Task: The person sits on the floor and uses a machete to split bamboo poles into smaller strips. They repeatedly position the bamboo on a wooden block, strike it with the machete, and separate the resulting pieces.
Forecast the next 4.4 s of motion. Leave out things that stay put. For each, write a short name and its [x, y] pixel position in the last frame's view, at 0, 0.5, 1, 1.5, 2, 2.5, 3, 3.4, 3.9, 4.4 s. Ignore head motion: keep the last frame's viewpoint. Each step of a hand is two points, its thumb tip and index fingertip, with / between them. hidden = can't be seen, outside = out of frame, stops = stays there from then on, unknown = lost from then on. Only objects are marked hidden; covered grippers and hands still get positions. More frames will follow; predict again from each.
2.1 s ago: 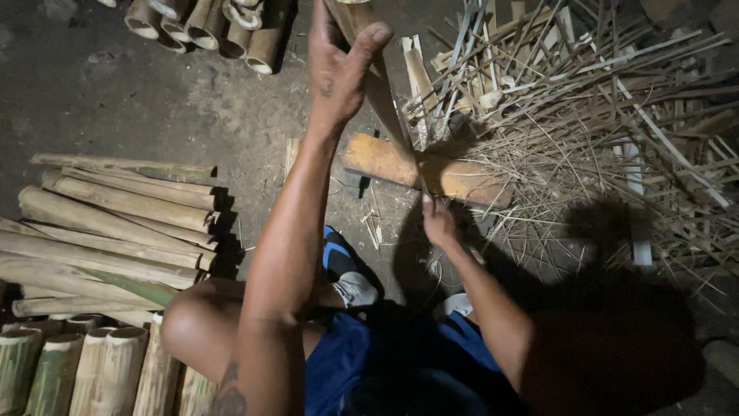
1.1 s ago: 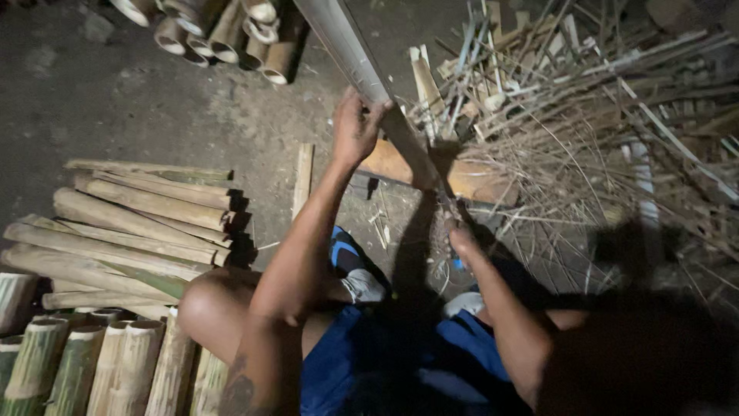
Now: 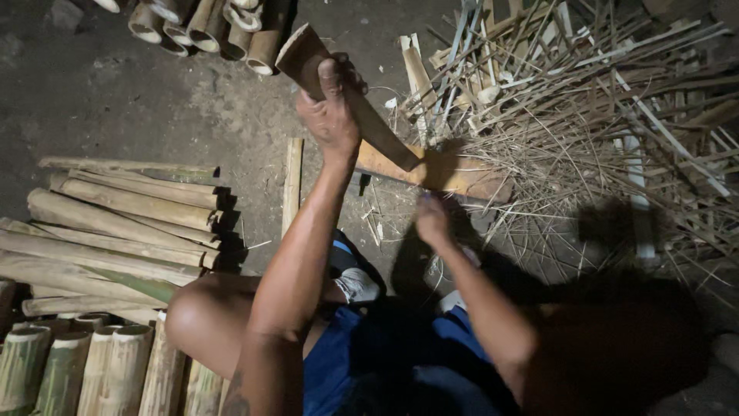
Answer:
machete with blue handle: [424, 191] [414, 172] [436, 192] [418, 184] [413, 143] [429, 175] [436, 178] [436, 175] [358, 199] [267, 216]
split bamboo slat: [356, 104] [354, 117] [350, 124] [341, 105] [363, 89] [369, 85] [343, 97] [323, 70] [248, 135] [141, 198]
left hand: [330, 72]/[349, 67] [330, 77]/[344, 82] [320, 78]/[337, 87] [309, 74]/[322, 61] [371, 73]/[313, 50] [371, 77]/[331, 53] [346, 80]/[311, 66] [347, 100]/[333, 95] [304, 179]/[285, 178] [217, 214]/[201, 228]
right hand: [420, 201]/[420, 195] [425, 206]/[426, 204] [438, 209]/[443, 217] [421, 201]/[423, 205] [436, 201]/[437, 207] [439, 188]/[440, 197] [441, 202]/[441, 219] [442, 208]/[442, 217] [374, 224]/[384, 238] [308, 241]/[319, 240]

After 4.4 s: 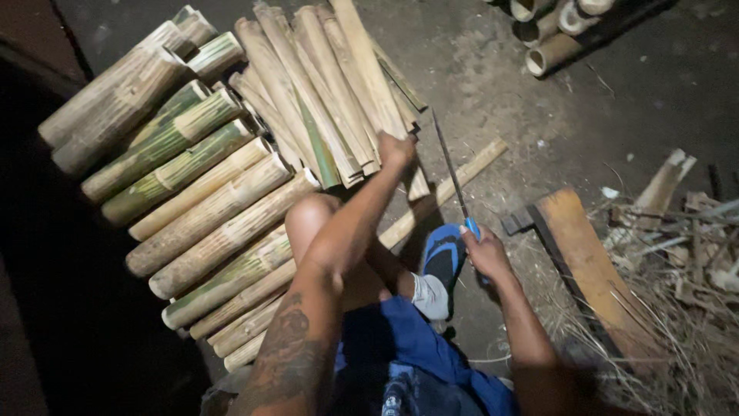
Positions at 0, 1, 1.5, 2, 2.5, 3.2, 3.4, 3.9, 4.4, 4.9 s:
machete with blue handle: [454, 179] [475, 186] [626, 196] outside outside outside outside outside outside outside
split bamboo slat: [372, 69] [349, 75] hidden hidden hidden hidden hidden hidden hidden hidden
curved split bamboo piece: [445, 191] [447, 181] [576, 103] outside outside outside outside outside outside outside
left hand: [413, 136]/[390, 133] [432, 200]/[431, 191] [552, 169]/[540, 144] outside [733, 375]/outside [733, 376]/outside [736, 380]/outside outside outside outside
right hand: [465, 230]/[469, 235] [473, 236]/[476, 247] [570, 265]/[563, 269] outside outside outside outside outside outside outside

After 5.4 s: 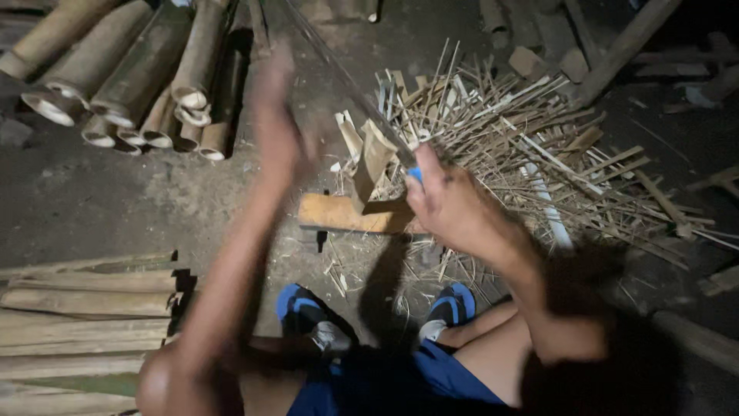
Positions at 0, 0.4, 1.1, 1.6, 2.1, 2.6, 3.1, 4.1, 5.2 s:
machete with blue handle: [364, 106] [366, 153] [384, 189] [371, 194] [370, 203] [370, 191] [408, 193] [348, 166] [356, 173]
curved split bamboo piece: [372, 164] [372, 164] [352, 107] [327, 105] [295, 108] [311, 97] [311, 105] [298, 127] [291, 127]
left hand: [322, 101]/[287, 47] [329, 102]/[319, 107] [371, 101]/[346, 64] [344, 105]/[323, 73] [304, 97]/[288, 68] [320, 76]/[298, 44] [305, 76]/[290, 52] [293, 113]/[286, 104] [288, 109]/[249, 87]
right hand: [408, 181]/[418, 160] [406, 201]/[409, 177] [389, 206]/[397, 199] [385, 219]/[389, 199] [379, 225]/[383, 208] [382, 217]/[386, 200] [413, 219]/[420, 212] [378, 220]/[378, 222] [382, 223]/[381, 229]

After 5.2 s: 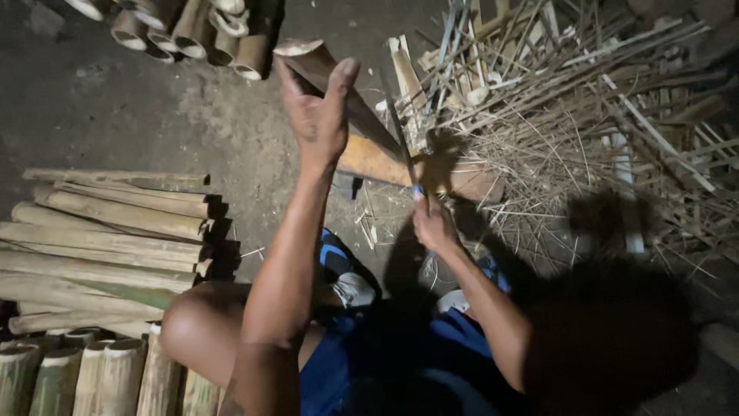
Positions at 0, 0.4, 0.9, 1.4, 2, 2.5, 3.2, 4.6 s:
machete with blue handle: [403, 144] [390, 136] [414, 153] [424, 180] [430, 201] [476, 178] [385, 156] [403, 152]
curved split bamboo piece: [352, 102] [360, 95] [371, 91] [366, 81] [348, 83] [375, 62] [354, 120] [356, 88]
left hand: [346, 72]/[304, 39] [349, 64]/[298, 40] [387, 60]/[353, 14] [368, 59]/[336, 31] [374, 111]/[368, 105] [342, 85]/[342, 69] [312, 68]/[332, 62] [371, 84]/[316, 40]
right hand: [422, 204]/[420, 209] [413, 200]/[414, 195] [435, 199]/[436, 198] [429, 205]/[435, 206] [431, 224]/[434, 228] [465, 204]/[468, 207] [409, 217]/[407, 216] [430, 208]/[432, 208]

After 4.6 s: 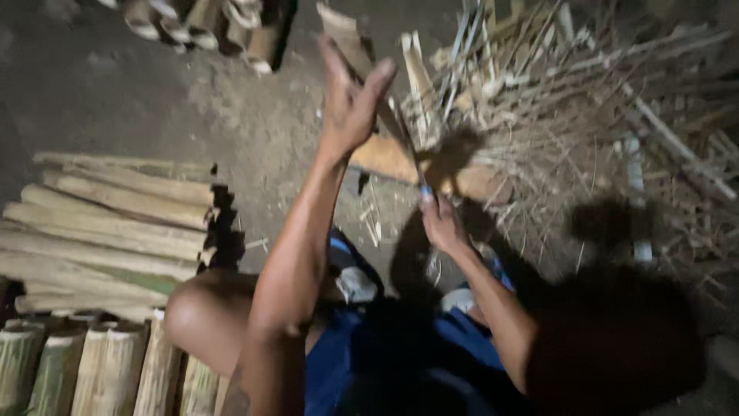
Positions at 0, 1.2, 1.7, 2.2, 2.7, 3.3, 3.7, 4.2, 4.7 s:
machete with blue handle: [410, 150] [414, 180] [301, 205] [261, 218] [283, 149] [321, 59] [340, 36] [353, 60] [358, 103]
curved split bamboo piece: [369, 81] [307, 72] [171, 175] [77, 245] hidden hidden hidden hidden hidden
thick hollow bamboo tube: outside outside outside outside outside outside outside [283, 18] [279, 37]
left hand: [385, 77]/[333, 31] [330, 93]/[316, 87] [250, 208]/[219, 215] [144, 228]/[96, 245] [231, 167]/[220, 154] [262, 32]/outside outside [280, 43]/[309, 52] [307, 104]/[257, 52]
right hand: [435, 206]/[437, 207] [424, 211]/[425, 230] [327, 230]/[339, 240] [295, 239]/[303, 230] [310, 188]/[319, 189] [323, 114]/[330, 114] [336, 102]/[344, 106] [365, 100]/[360, 112] [378, 147]/[380, 120]

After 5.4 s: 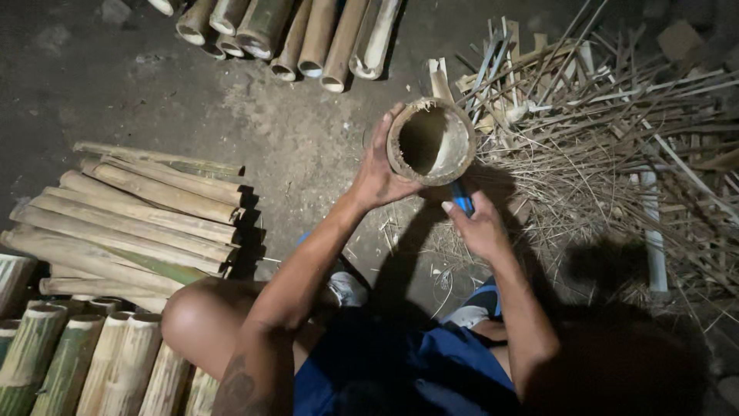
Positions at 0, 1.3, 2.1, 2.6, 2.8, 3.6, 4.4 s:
machete with blue handle: [456, 191] [423, 112] [316, 114] [338, 121] [351, 122] [354, 122] [394, 161]
thick hollow bamboo tube: [430, 143] [328, 150] [321, 153] [321, 153] [321, 153] [340, 157] [338, 150]
left hand: [427, 187]/[383, 120] [347, 176]/[295, 124] [303, 158]/[256, 119] [277, 95]/[306, 84] [291, 103]/[297, 91] [349, 190]/[321, 125] [346, 182]/[315, 121]
right hand: [446, 206]/[462, 215] [407, 187]/[415, 178] [364, 180]/[374, 167] [396, 162]/[405, 169] [408, 143]/[416, 140] [381, 194]/[389, 170] [389, 185]/[397, 176]

